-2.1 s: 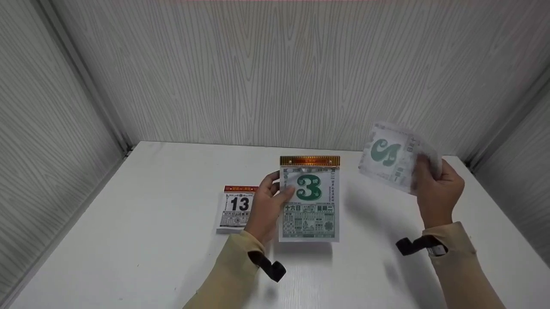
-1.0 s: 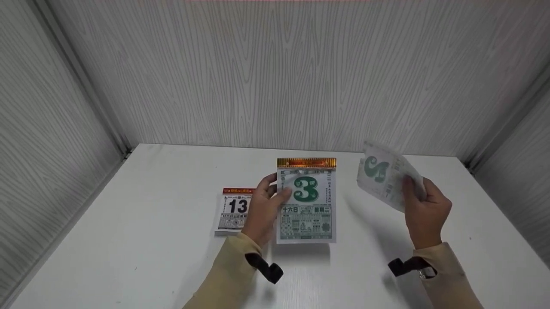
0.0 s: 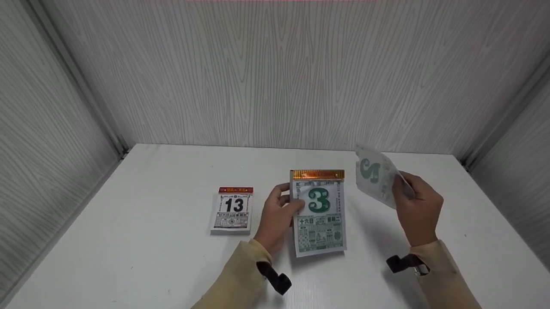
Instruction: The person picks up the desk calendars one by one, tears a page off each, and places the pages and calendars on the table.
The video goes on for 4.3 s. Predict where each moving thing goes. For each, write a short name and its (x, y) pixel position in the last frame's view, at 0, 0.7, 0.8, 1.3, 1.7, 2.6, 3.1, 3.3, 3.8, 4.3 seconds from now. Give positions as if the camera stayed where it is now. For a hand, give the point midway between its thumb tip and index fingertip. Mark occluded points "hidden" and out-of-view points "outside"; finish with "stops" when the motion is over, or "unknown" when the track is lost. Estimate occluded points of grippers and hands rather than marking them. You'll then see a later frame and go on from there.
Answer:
large green-print calendar: (318, 213) (340, 219) (342, 220) (342, 220) (340, 220) (337, 221) (338, 216) stops
green number 2 calendar page: (381, 178) (381, 181) (382, 181) (380, 182) (378, 183) (374, 181) (377, 183) (382, 180) (384, 201) (392, 201)
left hand: (296, 186) (317, 194) (319, 194) (318, 195) (312, 197) (337, 238) (336, 233) stops
right hand: (390, 171) (390, 172) (391, 173) (388, 174) (387, 174) (384, 176) (388, 177) (389, 176) (381, 202) (379, 213)

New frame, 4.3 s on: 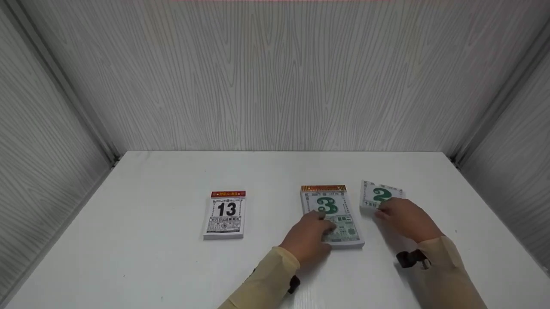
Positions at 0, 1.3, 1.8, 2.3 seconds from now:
green number 2 calendar page: (383, 200) (377, 207) stops
left hand: (328, 233) (328, 232) (330, 232) (312, 203)

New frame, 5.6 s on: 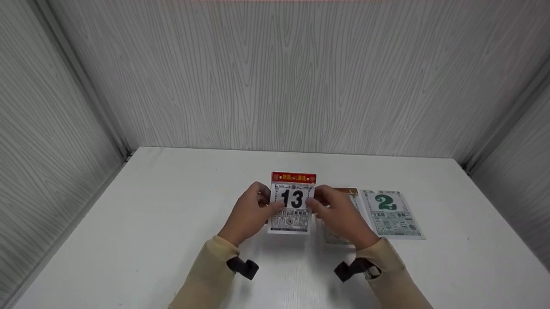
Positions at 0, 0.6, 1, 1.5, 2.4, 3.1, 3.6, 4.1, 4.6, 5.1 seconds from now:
small red-topped calendar: (291, 203) (294, 200) (290, 202) (289, 201) (285, 198) stops
black number 13 calendar page: (291, 207) (294, 205) (290, 206) (289, 206) (286, 201) (285, 201) (285, 200) (283, 198) (282, 196) (284, 191)
left hand: (275, 195) (270, 180) (273, 180) (270, 179) (264, 176) (263, 177) (264, 177) (262, 176) (262, 177) (267, 181)
right hand: (301, 194) (304, 188) (301, 190) (299, 190) (276, 214) (278, 219) (281, 220) (282, 214) (288, 205) (294, 199)

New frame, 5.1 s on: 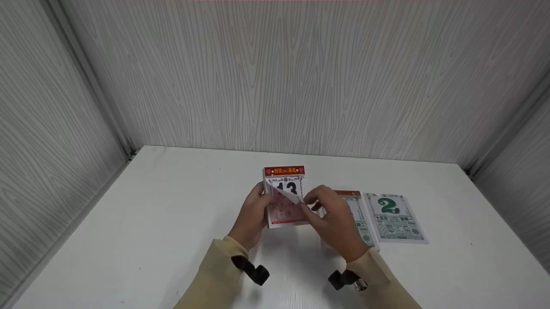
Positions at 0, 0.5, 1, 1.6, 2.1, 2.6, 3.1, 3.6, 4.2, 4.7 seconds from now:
small red-topped calendar: (285, 198) (286, 201) (291, 205) stops
black number 13 calendar page: (288, 192) (290, 198) (295, 199) (296, 194) stops

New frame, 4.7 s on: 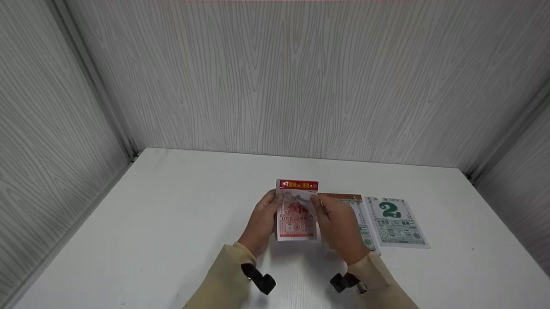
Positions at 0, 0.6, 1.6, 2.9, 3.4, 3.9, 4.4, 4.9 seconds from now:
black number 13 calendar page: (301, 200) (305, 198) (300, 198) (312, 193) (316, 190) (320, 190) (322, 188) (325, 188)
right hand: (306, 198) (308, 192) (300, 200) (312, 185) (317, 184) (319, 181) (321, 180) (324, 180)

